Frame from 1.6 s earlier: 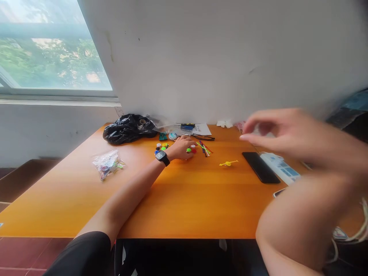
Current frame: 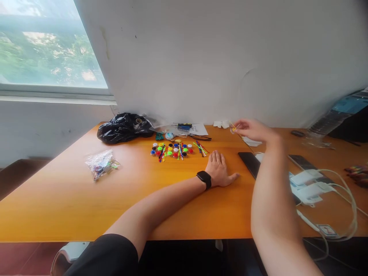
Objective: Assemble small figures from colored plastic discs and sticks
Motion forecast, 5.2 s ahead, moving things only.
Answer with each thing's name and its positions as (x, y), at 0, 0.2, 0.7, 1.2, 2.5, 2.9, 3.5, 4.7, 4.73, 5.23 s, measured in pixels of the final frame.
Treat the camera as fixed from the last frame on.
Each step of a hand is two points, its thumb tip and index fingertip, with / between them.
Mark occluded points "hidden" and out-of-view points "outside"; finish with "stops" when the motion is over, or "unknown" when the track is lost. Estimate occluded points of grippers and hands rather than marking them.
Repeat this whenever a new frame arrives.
yellow plastic stick with disc: (233, 130) (237, 127) (248, 115) (258, 108) (256, 108) (234, 109) (200, 119) (197, 146) (197, 146) (194, 150)
left hand: (240, 175)/(222, 154) (243, 181)/(227, 158) (232, 152)/(237, 154) (231, 140)/(240, 134) unknown
right hand: (231, 130)/(233, 129) (236, 127)/(235, 127) (247, 119)/(247, 115) (260, 111)/(262, 106) (256, 111)/(259, 105) (234, 114)/(235, 108) (197, 126)/(200, 123) (197, 148)/(197, 144) (197, 148)/(196, 145) (197, 150)/(192, 147)

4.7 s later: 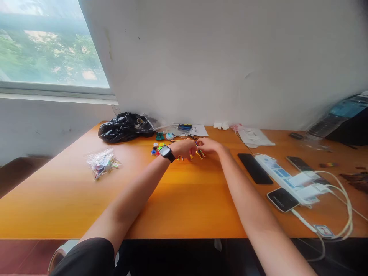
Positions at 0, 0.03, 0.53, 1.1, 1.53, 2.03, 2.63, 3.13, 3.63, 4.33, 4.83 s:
clear plastic bag: (102, 163) (102, 163) (102, 163) (102, 163) (102, 163) (97, 163) (143, 166) (183, 167) (178, 181) (178, 171) (205, 151)
green plastic stick with disc: hidden hidden hidden hidden hidden hidden hidden hidden hidden (182, 172) (184, 190)
red and black sticks with discs: hidden hidden hidden hidden hidden hidden hidden hidden hidden (185, 179) (193, 186)
left hand: (189, 160)/(192, 158) (188, 160)/(192, 158) (190, 155)/(192, 155) (155, 114)/(154, 114) (119, 148)/(123, 142) (114, 153)/(107, 151) (158, 155)/(149, 160) (173, 172)/(167, 182) (171, 183)/(170, 187) (175, 196)/(177, 169) (179, 196)/(182, 166)
right hand: (197, 149)/(197, 145) (197, 149)/(196, 145) (196, 150)/(192, 147) (202, 142)/(196, 139) (211, 130)/(206, 130) (217, 123)/(213, 123) (156, 182)/(154, 161) (200, 157)/(204, 157) (193, 176)/(196, 175) (190, 154)/(189, 150) (213, 131)/(213, 130)

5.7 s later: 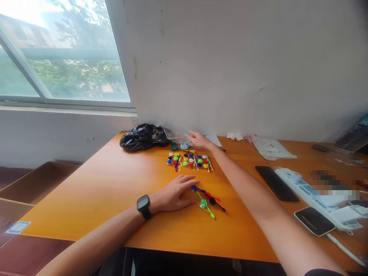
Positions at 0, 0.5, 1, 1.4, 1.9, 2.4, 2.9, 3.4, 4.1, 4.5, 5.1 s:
yellow plastic stick: hidden (188, 187) (201, 191) (218, 190) (235, 188) (230, 168) (230, 168) (232, 171) (237, 174) stops
blue plastic stick with disc: (194, 189) (194, 188) (225, 173) (233, 167) (233, 167) (233, 167) (233, 167) (233, 167) (237, 166) (240, 166) (241, 160)
green plastic stick with disc: (204, 205) (204, 200) (234, 188) (245, 189) (270, 192) stops
red and black sticks with discs: (212, 200) (222, 188) (230, 179) hidden hidden hidden hidden hidden hidden hidden hidden
left hand: (194, 203)/(201, 182) (190, 189)/(194, 181) (195, 195)/(197, 194) (199, 201)/(201, 203) (226, 195)/(224, 197) (227, 172)/(227, 166) (226, 171)/(227, 169) (226, 176)/(230, 175) (232, 182)/(229, 178) (231, 181)/(226, 171) (235, 183)/(227, 170)
right hand: (185, 135)/(186, 132) (203, 211)/(193, 198) (233, 187)/(225, 179) (248, 182)/(242, 176) (237, 165)/(230, 164) (230, 160)/(233, 165) (226, 168)/(226, 169) (223, 171)/(226, 173) (239, 166)/(235, 163) (244, 166)/(238, 163) (245, 163)/(237, 158)

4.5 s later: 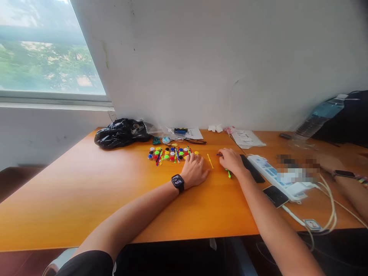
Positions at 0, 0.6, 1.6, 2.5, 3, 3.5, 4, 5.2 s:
blue plastic stick with disc: (219, 155) (219, 150) (205, 155) (210, 161) (208, 157) (211, 159) (211, 159) hidden
green plastic stick with disc: (229, 173) (229, 173) (229, 173) (229, 173) (229, 173) (229, 173) (229, 173) (212, 157)
left hand: (210, 170)/(206, 160) (213, 171)/(206, 160) (206, 160)/(207, 157) (207, 168)/(203, 168) (209, 170)/(203, 167) (210, 171)/(203, 164) (210, 171)/(208, 169) (210, 164)/(211, 154)
right hand: (222, 155)/(217, 153) (223, 152)/(217, 149) (204, 155)/(205, 154) (210, 157)/(209, 154) (211, 159)/(208, 160) (216, 153)/(214, 155) (223, 166)/(229, 163) (207, 154)/(209, 149)

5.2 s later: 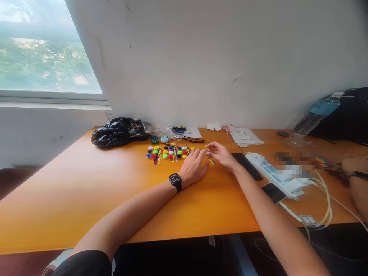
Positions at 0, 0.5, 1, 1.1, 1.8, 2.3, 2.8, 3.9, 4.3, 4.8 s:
clear plastic bag: (155, 129) (155, 129) (155, 129) (155, 129) (155, 129) (155, 129) (155, 129) (166, 134) (159, 133) (183, 152)
yellow plastic stick: (212, 162) hidden hidden hidden (205, 156) (205, 155) (206, 156) (204, 153) (203, 153) hidden
green plastic stick with disc: (209, 155) (201, 155) (203, 156) (204, 153) (207, 154) (205, 153) (204, 152) (206, 151) (206, 150) hidden
left hand: (209, 162)/(209, 152) (203, 160)/(204, 158) (205, 163)/(207, 161) (204, 163)/(205, 163) (211, 176)/(208, 175) (214, 177)/(208, 169) (208, 164)/(202, 157) (166, 128)/(166, 130) (161, 118)/(156, 119) (185, 131)/(184, 127)
right hand: (206, 153)/(207, 148) (202, 156)/(201, 153) (202, 155)/(203, 158) (203, 153)/(203, 156) (210, 158)/(207, 157) (208, 158)/(204, 157) (207, 159)/(203, 159) (206, 158)/(202, 155) (207, 158)/(202, 156) (204, 159)/(192, 152)

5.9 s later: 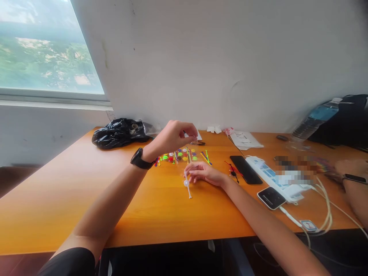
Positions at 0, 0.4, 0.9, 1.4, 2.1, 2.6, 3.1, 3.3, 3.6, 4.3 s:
clear plastic bag: (185, 152) (152, 124) (151, 129) stops
yellow plastic stick: (205, 158) (205, 158) (205, 158) (205, 158) (205, 158) (205, 158) (205, 158) (205, 158) (208, 159) (211, 154)
white plastic stick with disc: (187, 184) (184, 186) (185, 186) (191, 163) (205, 150) (211, 149) (208, 151) (208, 150) (208, 156) hidden
left hand: (195, 137)/(195, 137) (150, 115)/(150, 118) (152, 131)/(148, 123) (183, 140)/(182, 141) (205, 154)/(205, 152) (208, 153)/(210, 148) (204, 152)/(207, 153) (203, 154)/(206, 153) (202, 155)/(206, 154) (203, 157)/(205, 158)
right hand: (190, 173)/(186, 172) (188, 178)/(183, 176) (186, 190)/(180, 189) (190, 166)/(189, 161) (205, 151)/(206, 151) (209, 150)/(212, 148) (213, 152)/(208, 147) (216, 154)/(210, 150) (211, 158)/(210, 157) (216, 159)/(212, 158)

